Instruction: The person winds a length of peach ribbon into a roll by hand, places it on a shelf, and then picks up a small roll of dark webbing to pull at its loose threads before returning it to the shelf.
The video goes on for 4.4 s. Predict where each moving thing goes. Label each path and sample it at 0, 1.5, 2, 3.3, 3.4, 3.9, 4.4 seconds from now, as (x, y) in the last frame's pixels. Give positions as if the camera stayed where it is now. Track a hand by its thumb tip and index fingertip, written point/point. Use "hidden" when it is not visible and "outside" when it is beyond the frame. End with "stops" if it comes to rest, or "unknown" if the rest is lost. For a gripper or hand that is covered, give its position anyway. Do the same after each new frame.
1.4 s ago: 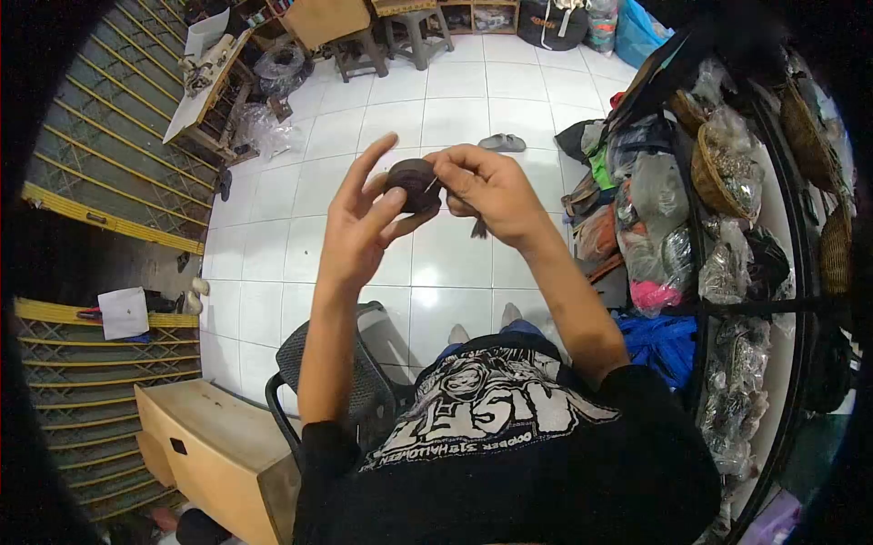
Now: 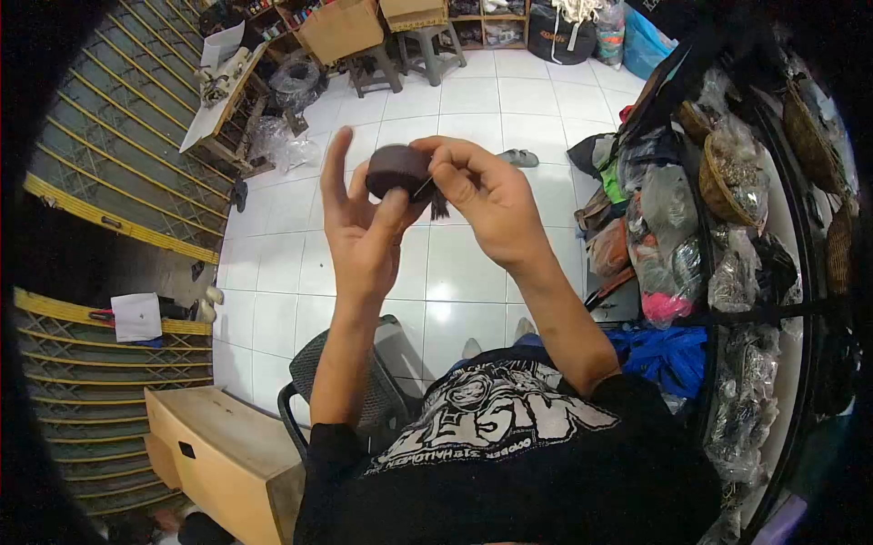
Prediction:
small roll of dark brown webbing: (398, 172) (381, 196) (381, 196) (396, 178) (410, 177) (409, 184) (411, 197)
thin metal pin: (423, 185) (416, 194) (412, 199) hidden hidden (443, 184) (451, 186)
left hand: (399, 194)/(367, 142) (418, 212)/(374, 152) (422, 212)/(373, 151) (434, 195)/(399, 141) (439, 196)/(413, 145) (409, 191)/(408, 153) (427, 205)/(412, 163)
right hand: (435, 172)/(421, 169) (435, 203)/(447, 186) (430, 207)/(441, 192) (430, 181)/(435, 168) (442, 174)/(448, 162) (455, 192)/(458, 173) (459, 202)/(461, 188)

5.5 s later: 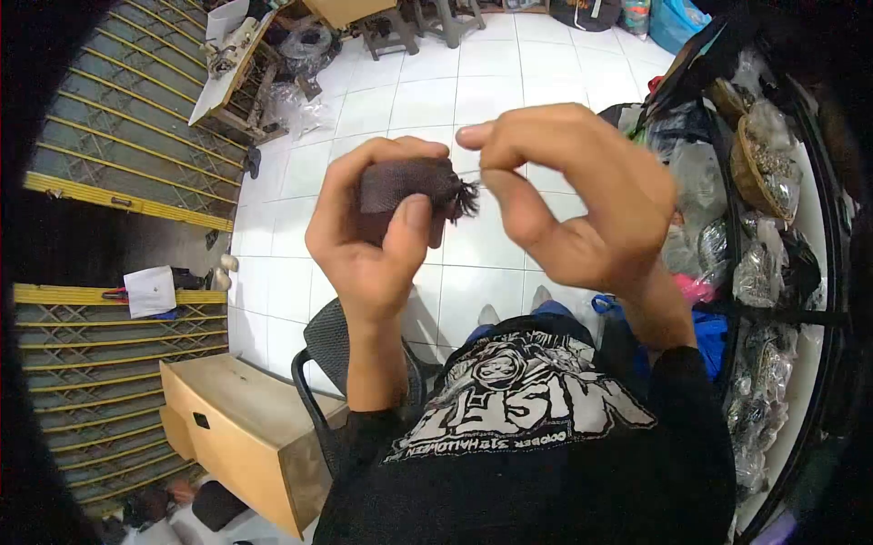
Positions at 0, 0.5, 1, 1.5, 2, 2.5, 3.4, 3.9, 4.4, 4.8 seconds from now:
small roll of dark brown webbing: (406, 189) (410, 191) (406, 185) (427, 166) (543, 150) (775, 288) (824, 361) (824, 366) stops
thin metal pin: (469, 172) (448, 180) hidden hidden hidden hidden hidden hidden hidden hidden
left hand: (420, 195)/(393, 141) (442, 203)/(408, 143) (433, 193)/(404, 135) (434, 170)/(418, 131) (534, 144)/(531, 122) (789, 301)/(775, 298) (835, 355)/(823, 361) stops
right hand: (500, 175)/(494, 156) (480, 180)/(473, 165) (465, 186)/(452, 160) (464, 193)/(470, 110) (554, 189)/(595, 125) (773, 313)/(762, 297) (818, 366)/(812, 367) (820, 371)/(814, 369) stops

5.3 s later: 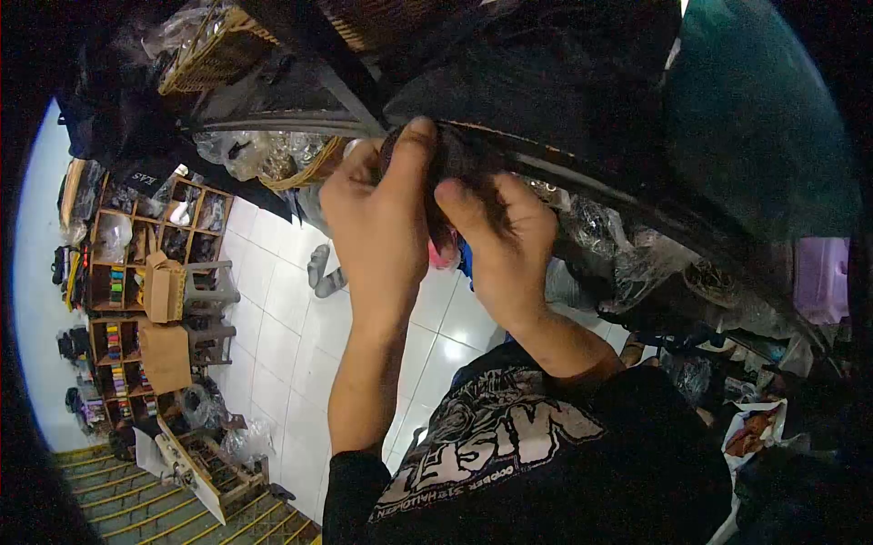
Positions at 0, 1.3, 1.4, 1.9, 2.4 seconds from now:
small roll of dark brown webbing: (445, 158) (271, 369) (269, 388) (357, 437) hidden
left hand: (415, 121)/(431, 163) (247, 385)/(258, 347) (245, 400)/(255, 363) (320, 450)/(319, 405) (640, 521)/(685, 462)
right hand: (438, 191)/(442, 190) (290, 386)/(282, 349) (283, 403)/(272, 369) (380, 461)/(394, 419) unknown

